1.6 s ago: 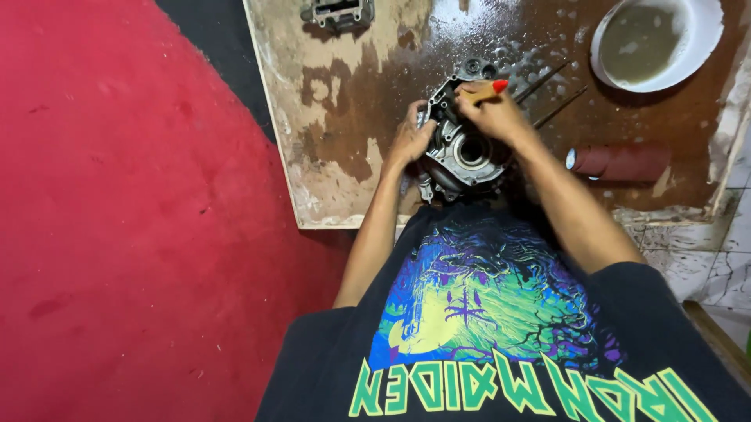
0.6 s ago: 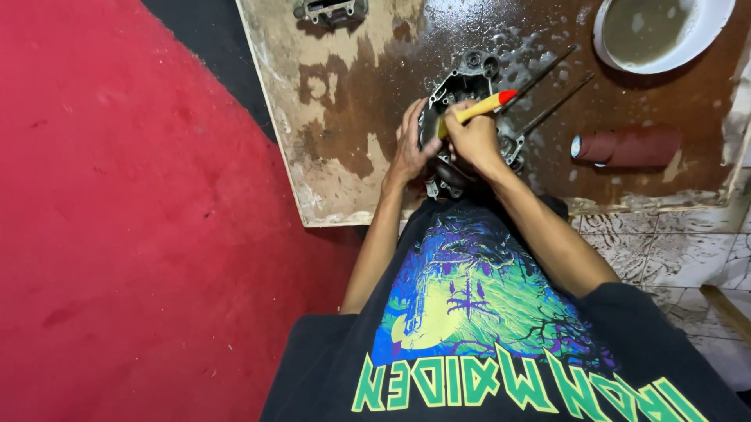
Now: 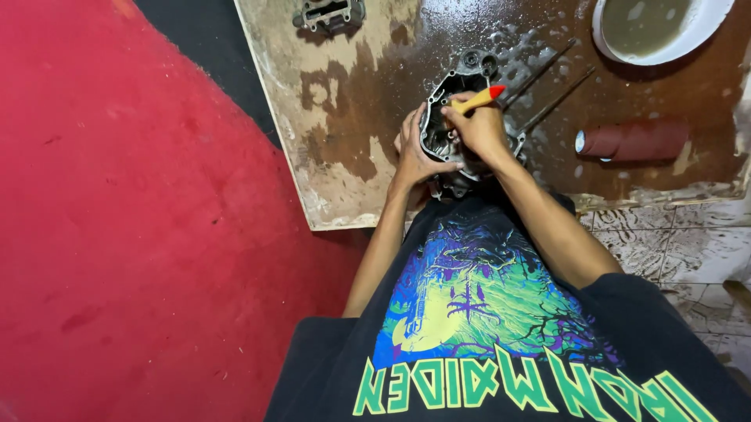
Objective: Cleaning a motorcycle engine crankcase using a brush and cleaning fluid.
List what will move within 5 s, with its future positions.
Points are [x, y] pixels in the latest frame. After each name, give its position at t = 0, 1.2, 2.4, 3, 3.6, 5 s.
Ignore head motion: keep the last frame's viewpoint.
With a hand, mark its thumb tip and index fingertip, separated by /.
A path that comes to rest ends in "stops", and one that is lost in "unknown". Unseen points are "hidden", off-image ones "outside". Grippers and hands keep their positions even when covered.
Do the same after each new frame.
grey metal engine crankcase: [466, 129] [461, 134] [442, 149] [440, 152] [439, 150] [448, 115]
yellow paintbrush with red tip: [469, 105] [606, 132] [530, 179] [707, 29] [693, 7] [538, 54]
left hand: [461, 169]/[420, 105] [413, 137]/[409, 107] [404, 175]/[396, 180] [404, 172]/[416, 167] [402, 170]/[413, 168] [408, 141]/[423, 120]
right hand: [444, 109]/[452, 101] [573, 119]/[580, 118] [526, 168]/[507, 160] [684, 17]/[696, 15] [680, 3]/outside [516, 49]/[510, 46]

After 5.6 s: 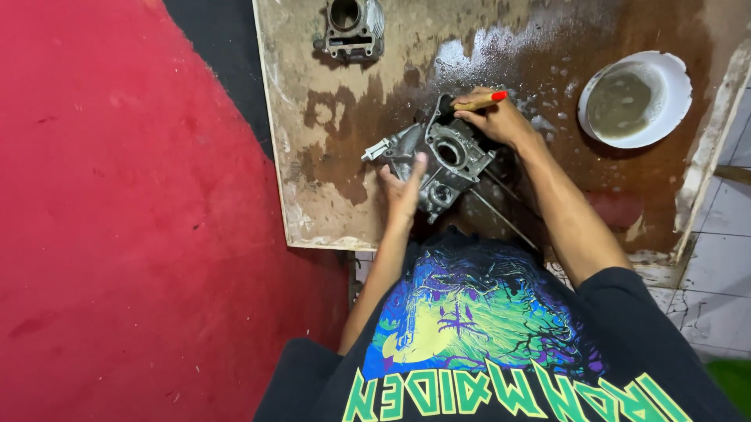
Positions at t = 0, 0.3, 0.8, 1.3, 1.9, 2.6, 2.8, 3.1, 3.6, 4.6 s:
yellow paintbrush with red tip: [474, 104] [474, 102] [473, 104] [465, 101] [474, 98] [507, 88] [473, 98] [474, 108] [508, 73] [503, 66]
left hand: [423, 159]/[398, 158] [469, 183]/[399, 131] [464, 193]/[406, 138] [468, 187]/[410, 136] stops
right hand: [456, 117]/[454, 106] [457, 115]/[454, 105] [455, 118]/[453, 108] [449, 114]/[450, 107] [453, 103]/[453, 92] [485, 88]/[485, 77] [469, 111]/[461, 95] [461, 112]/[459, 99] [485, 76]/[488, 73] [482, 62]/[483, 62]

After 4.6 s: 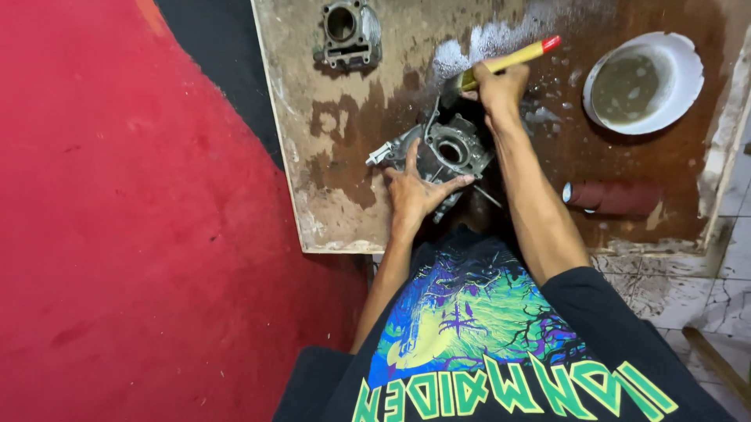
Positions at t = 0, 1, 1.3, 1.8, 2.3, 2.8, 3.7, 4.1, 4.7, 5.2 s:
yellow paintbrush with red tip: [498, 67] [482, 110] [498, 107] [491, 109] [541, 78] [516, 61] [482, 91] [514, 100] [504, 90] [532, 93]
right hand: [476, 64]/[477, 64] [462, 111]/[467, 111] [477, 99]/[479, 99] [468, 105]/[472, 106] [515, 84]/[521, 79] [493, 67]/[496, 60] [471, 103]/[472, 96] [499, 112]/[504, 117] [495, 101]/[497, 103] [513, 101]/[518, 99]

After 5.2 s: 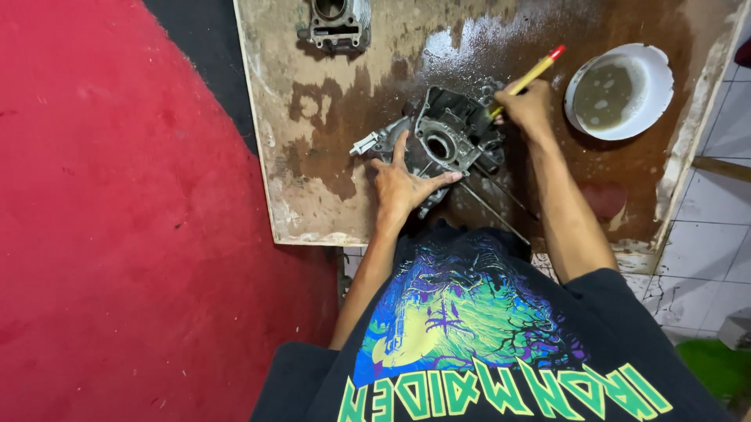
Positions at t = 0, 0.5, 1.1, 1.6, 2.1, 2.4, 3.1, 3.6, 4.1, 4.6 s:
yellow paintbrush with red tip: [520, 86] [544, 64] [503, 98] [636, 101] [627, 104] [627, 109] [633, 110] [662, 116] [648, 126] [627, 121]
right hand: [501, 93]/[505, 91] [528, 60]/[545, 59] [496, 94]/[502, 93] [636, 94]/[638, 89] [613, 100]/[620, 94] [616, 102]/[628, 94] [625, 98]/[629, 92] [662, 100]/[652, 98] [633, 107]/[640, 104] [607, 109]/[620, 98]

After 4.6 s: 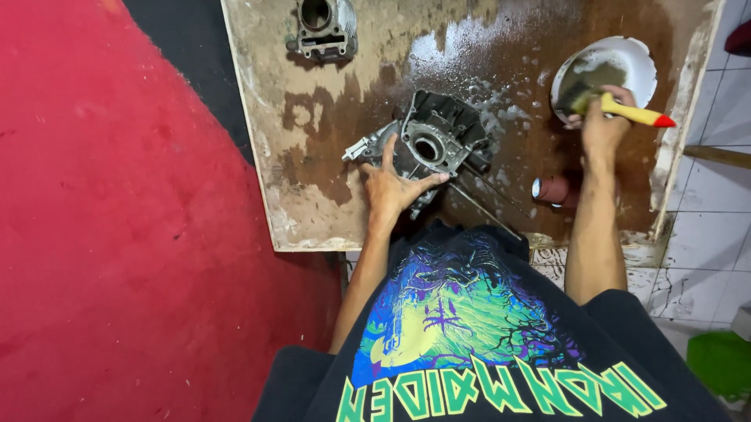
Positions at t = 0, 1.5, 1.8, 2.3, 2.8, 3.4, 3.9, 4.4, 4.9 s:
yellow paintbrush with red tip: [615, 109] [473, 104] [512, 96] [505, 96] [497, 104] [493, 122] [498, 114] [499, 103] [499, 94]
left hand: [445, 183]/[387, 133] [442, 189]/[389, 133] [439, 192]/[388, 134] stops
right hand: [594, 98]/[606, 87] [464, 130]/[470, 118] [485, 110]/[487, 109] [496, 118]/[492, 110] [486, 122]/[485, 112] [480, 138]/[480, 127] [487, 133]/[488, 124] [485, 121]/[481, 114] [478, 119]/[480, 105]

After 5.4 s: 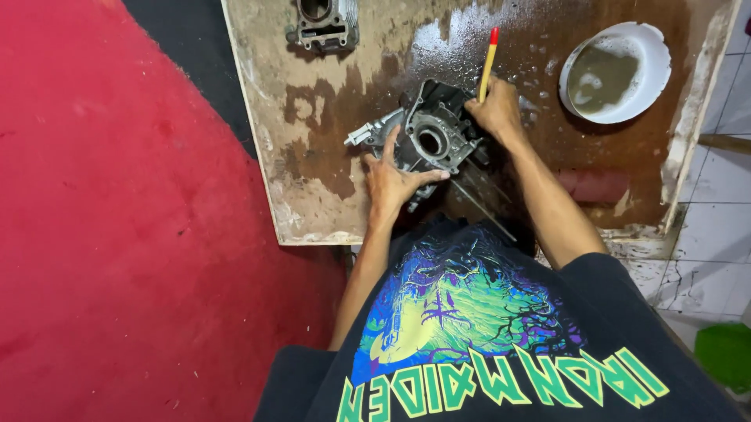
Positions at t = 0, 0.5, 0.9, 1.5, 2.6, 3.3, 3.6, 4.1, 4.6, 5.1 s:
yellow paintbrush with red tip: [486, 75] [504, 91] [506, 79] [503, 84] [471, 89] [526, 64] [516, 92] [522, 89] [522, 106] [493, 98]
left hand: [445, 182]/[393, 125] [445, 182]/[392, 124] [444, 183]/[392, 126] [444, 184]/[392, 126] [448, 180]/[394, 123] [445, 181]/[393, 124] [442, 186]/[390, 128] [438, 192]/[389, 130] [434, 192]/[387, 131] [429, 201]/[384, 139]
right hand: [470, 105]/[477, 91] [484, 99]/[489, 95] [480, 94]/[479, 99] [487, 92]/[490, 95] [467, 79]/[466, 85] [512, 45]/[518, 42] [492, 95]/[498, 90] [504, 87]/[501, 84] [501, 106]/[500, 110] [479, 100]/[485, 102]

